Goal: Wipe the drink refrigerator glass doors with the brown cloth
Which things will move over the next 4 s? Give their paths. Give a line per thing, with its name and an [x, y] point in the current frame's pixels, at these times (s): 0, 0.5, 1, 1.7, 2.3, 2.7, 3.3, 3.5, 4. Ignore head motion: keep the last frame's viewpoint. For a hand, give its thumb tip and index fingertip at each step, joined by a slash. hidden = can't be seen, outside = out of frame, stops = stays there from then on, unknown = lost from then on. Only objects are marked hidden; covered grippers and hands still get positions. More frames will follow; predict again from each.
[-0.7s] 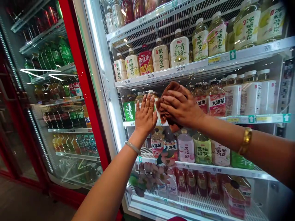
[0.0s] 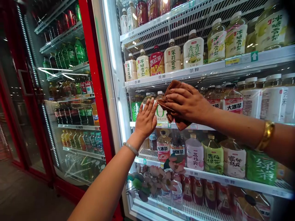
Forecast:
brown cloth: [176, 105] [171, 116] [167, 114] [188, 96] [211, 107] [241, 121] [272, 120] [268, 101] outside
left hand: [155, 116]/[158, 102] [150, 114]/[146, 100] [150, 114]/[146, 100] [149, 115]/[147, 101] [150, 114]/[147, 100] [150, 114]/[146, 100] [153, 115]/[148, 101] [190, 116]/[192, 98] [247, 116]/[253, 93]
right hand: [171, 111]/[163, 106] [166, 121]/[159, 118] [162, 120]/[155, 117] [178, 107]/[175, 98] [201, 114]/[197, 106] [231, 128]/[225, 121] [258, 127]/[254, 119] [247, 107]/[249, 94] [289, 106]/outside

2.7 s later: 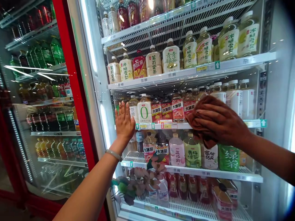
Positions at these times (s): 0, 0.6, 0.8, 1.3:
brown cloth: [206, 120] [227, 118] [223, 103] [255, 100]
left hand: [132, 117]/[127, 103] [134, 118]/[129, 105] [167, 118]/[166, 102] [211, 116]/[212, 97]
right hand: [200, 127]/[194, 121] [220, 125]/[215, 118] [211, 108]/[211, 98] [239, 107]/[241, 96]

